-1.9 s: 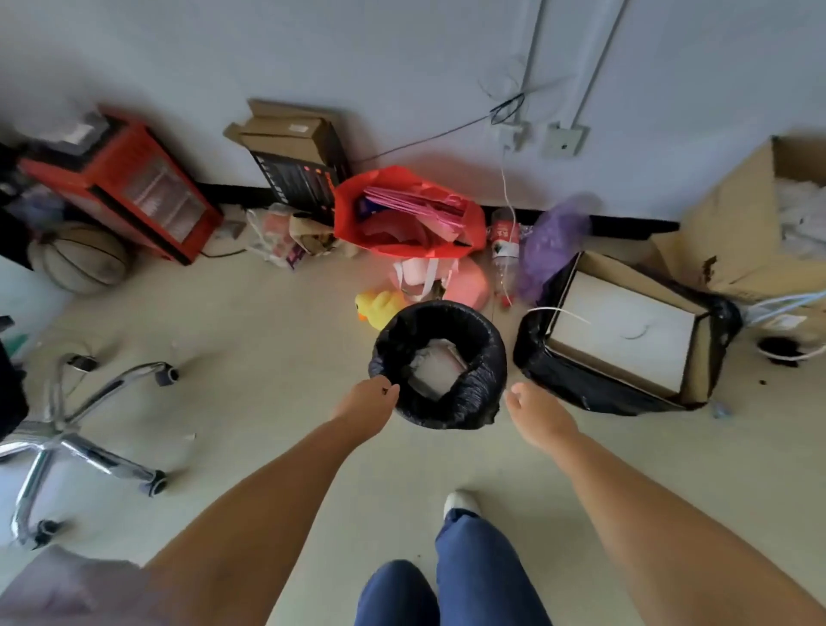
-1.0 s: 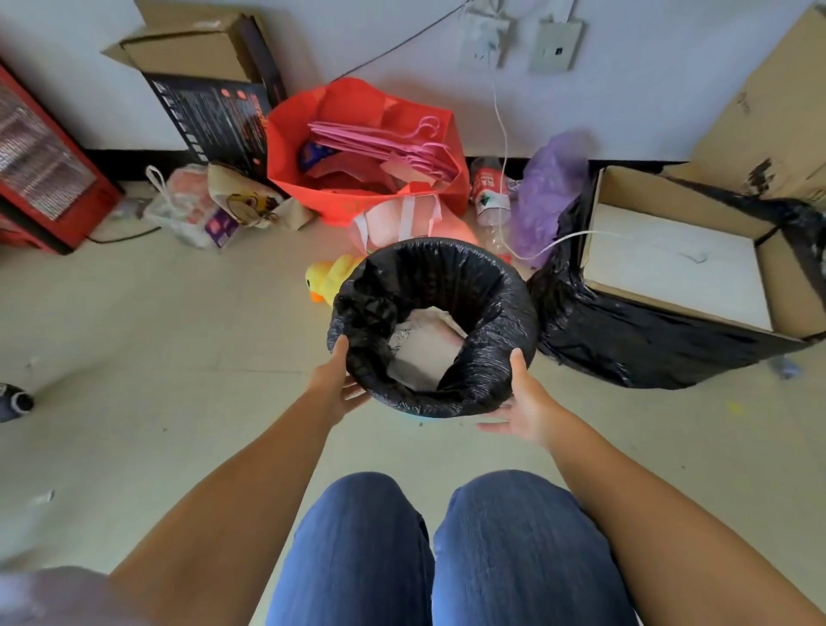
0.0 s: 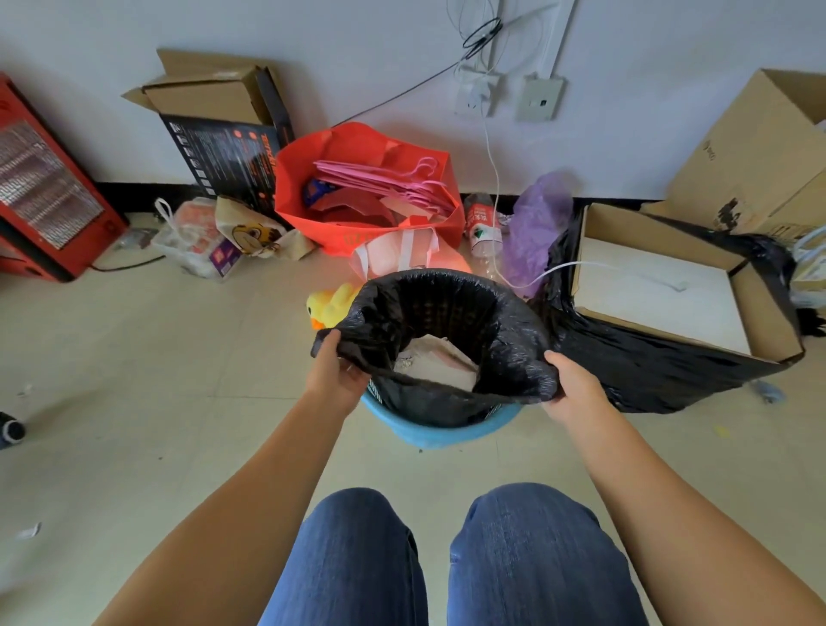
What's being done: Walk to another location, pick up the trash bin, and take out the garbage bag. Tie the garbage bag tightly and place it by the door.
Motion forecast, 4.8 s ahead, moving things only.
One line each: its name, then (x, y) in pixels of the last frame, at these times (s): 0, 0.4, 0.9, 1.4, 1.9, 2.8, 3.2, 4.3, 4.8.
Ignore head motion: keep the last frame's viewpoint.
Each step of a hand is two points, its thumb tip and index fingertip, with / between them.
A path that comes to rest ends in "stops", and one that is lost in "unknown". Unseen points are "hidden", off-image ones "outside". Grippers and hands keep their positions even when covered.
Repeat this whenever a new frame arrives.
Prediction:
black garbage bag with paper waste: (439, 348) (442, 350) (443, 345) (435, 344) (473, 268) (600, 447) (568, 465) (613, 450) (640, 449)
blue plastic mesh trash bin: (439, 368) (439, 368) (439, 368) (439, 364) (431, 370) (415, 362) (427, 362) stops
left hand: (345, 331)/(358, 336) (359, 299)/(364, 289) (432, 287)/(449, 292) (359, 362)/(351, 359) (353, 380)/(353, 377) (372, 410)/(364, 404) (492, 409)/(486, 414) (584, 332)/(597, 331) (610, 316)/(647, 316)
right hand: (536, 353)/(534, 355) (552, 333)/(552, 313) (419, 300)/(420, 293) (432, 284)/(426, 278) (544, 167)/(537, 157) (623, 370)/(624, 365) (578, 428)/(577, 420) (780, 432)/(740, 433) (815, 372)/(795, 358)

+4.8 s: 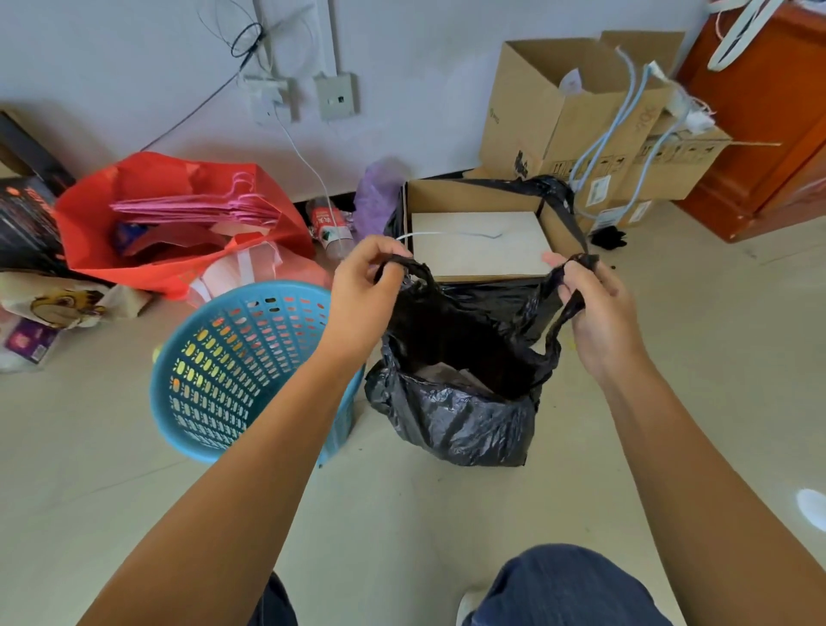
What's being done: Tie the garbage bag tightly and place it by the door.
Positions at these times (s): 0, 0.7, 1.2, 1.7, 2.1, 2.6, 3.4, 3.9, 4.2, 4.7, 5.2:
black garbage bag with paper waste: (458, 381) (451, 425) (448, 425) (442, 428) (442, 432) (452, 431) (444, 453) (440, 441) (441, 443) (432, 388) hidden
left hand: (391, 271)/(408, 260) (447, 319)/(464, 310) (473, 373)/(468, 324) (459, 378)/(465, 380) (446, 332)/(466, 362) (388, 371)/(400, 367) (349, 448)/(348, 447) (427, 374)/(449, 374) (427, 386)/(451, 360) (439, 331)/(442, 327) unknown
right hand: (557, 268)/(541, 261) (470, 304)/(465, 333) (477, 292)/(446, 329) (469, 350)/(454, 340) (456, 344)/(448, 335) (534, 370)/(532, 395) (552, 383)/(550, 397) (439, 390)/(432, 382) (438, 389)/(456, 402) (496, 333)/(506, 343) unknown

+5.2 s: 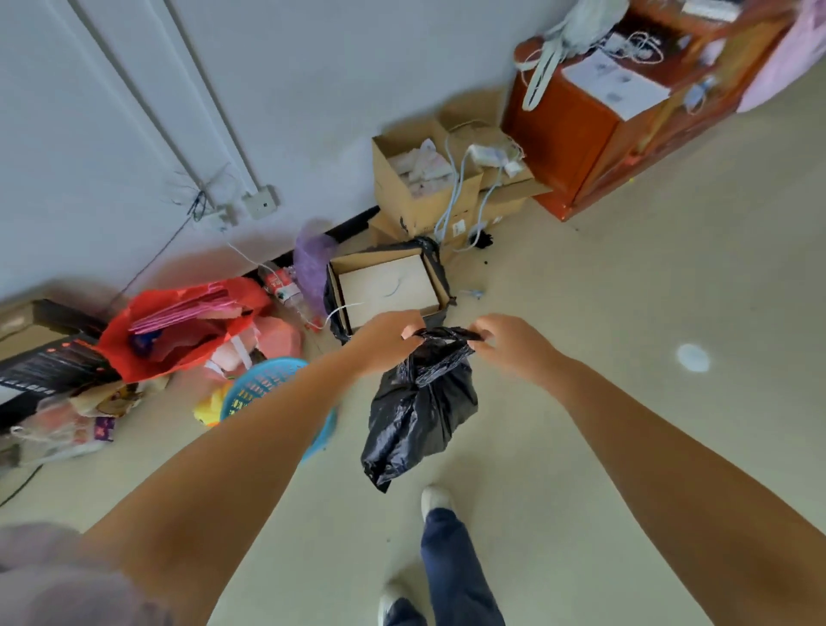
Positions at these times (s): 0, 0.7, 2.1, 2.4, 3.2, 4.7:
black garbage bag with paper waste: (419, 408) (686, 350) outside outside outside outside
left hand: (419, 334)/(421, 331) (789, 254)/(776, 260) outside outside outside outside
right hand: (472, 338)/(475, 341) outside outside outside outside outside

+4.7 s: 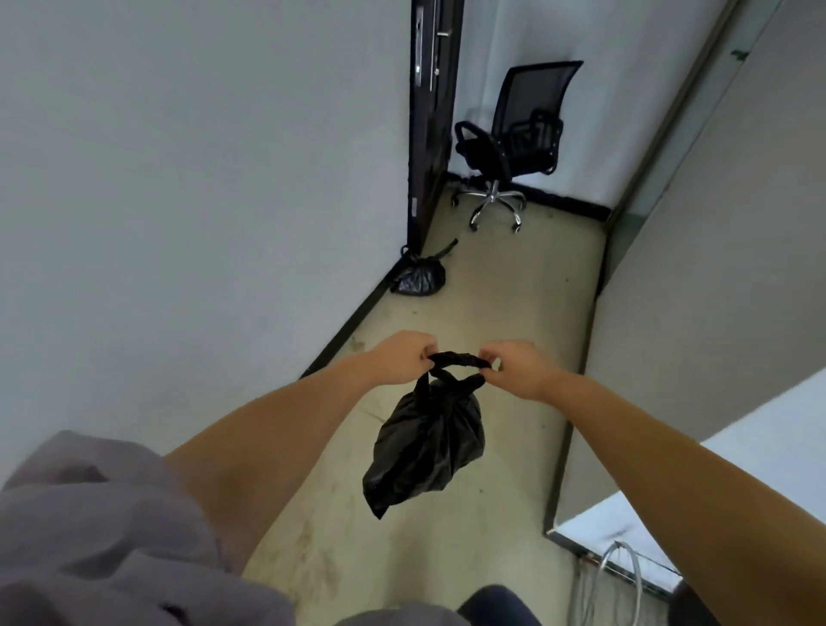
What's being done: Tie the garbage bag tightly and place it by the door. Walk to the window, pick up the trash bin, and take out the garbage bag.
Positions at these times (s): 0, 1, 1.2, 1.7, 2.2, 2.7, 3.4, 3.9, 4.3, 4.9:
black garbage bag with paper waste: (425, 439) (424, 259) (414, 257) (393, 287) (391, 303) (394, 301) (394, 301) (394, 301) hidden hidden
left hand: (430, 358)/(429, 360) (406, 199)/(405, 203) (385, 204)/(385, 207) (353, 239)/(354, 225) (349, 242)/(352, 222) (358, 231)/(357, 216) (360, 178)/(347, 181) (310, 273)/(287, 286) (304, 565)/(277, 620) unknown
right hand: (482, 365)/(481, 367) (430, 201)/(436, 205) (415, 212)/(423, 209) (402, 254)/(404, 256) (405, 278)/(407, 281) (409, 234)/(409, 232) (390, 165)/(384, 162) (319, 232)/(303, 237) (248, 455)/(217, 473) outside

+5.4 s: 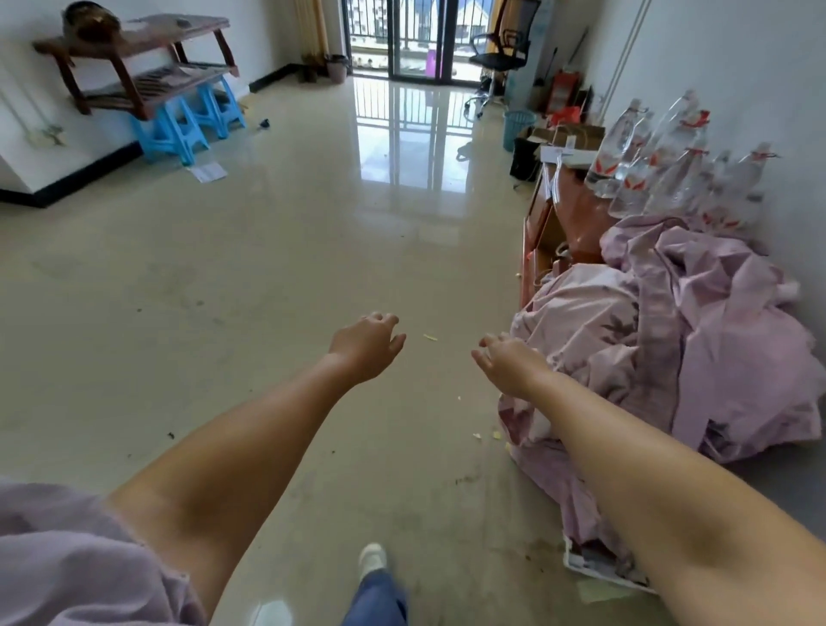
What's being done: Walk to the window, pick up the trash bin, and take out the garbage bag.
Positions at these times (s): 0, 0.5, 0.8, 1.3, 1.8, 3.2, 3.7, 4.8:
left hand: (403, 332)/(395, 318) (414, 178)/(410, 177) (427, 139)/(423, 140) (431, 98)/(427, 100) (436, 64)/(433, 67) (403, 18)/(399, 22) (381, 11)/(378, 14) (343, 3)/(341, 6)
right hand: (475, 350)/(483, 349) (458, 195)/(464, 203) (463, 151)/(468, 155) (459, 102)/(462, 107) (460, 69)/(463, 73) (421, 18)/(422, 21) (396, 9)/(397, 12) (357, 4)/(358, 8)

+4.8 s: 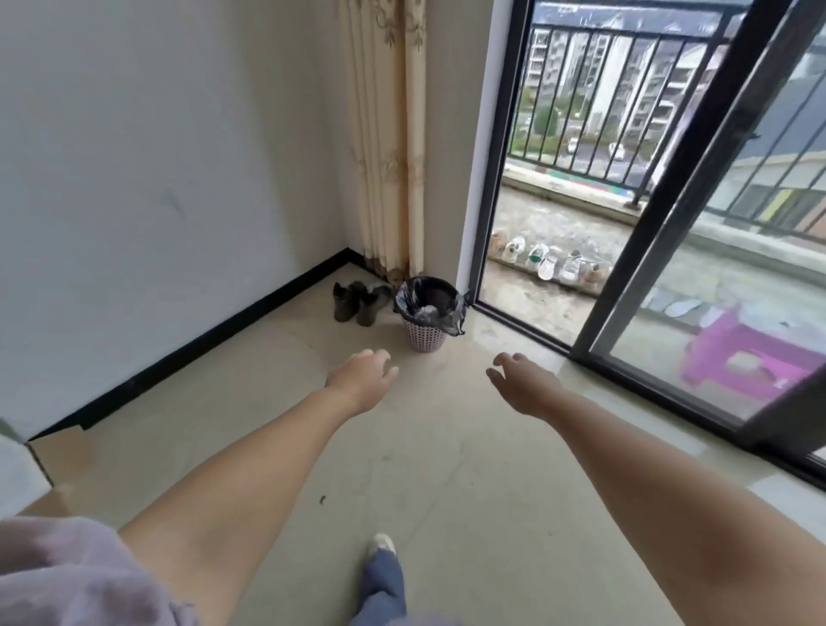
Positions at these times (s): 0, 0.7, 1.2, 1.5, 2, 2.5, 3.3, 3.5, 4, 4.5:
left hand: (394, 364)/(386, 360) (404, 236)/(399, 243) (405, 283)/(403, 290) (402, 308)/(400, 312) (404, 310)/(405, 313) (403, 314)/(408, 314) (392, 318)/(389, 322) (390, 311)/(391, 316) (399, 307)/(399, 307) (387, 287)/(390, 292)
right hand: (488, 367)/(496, 360) (459, 243)/(464, 250) (451, 290)/(454, 299) (449, 316)/(449, 323) (448, 316)/(444, 323) (447, 320)/(445, 325) (447, 321)/(447, 319) (447, 322)/(446, 321) (451, 311)/(453, 310) (459, 301)/(458, 299)

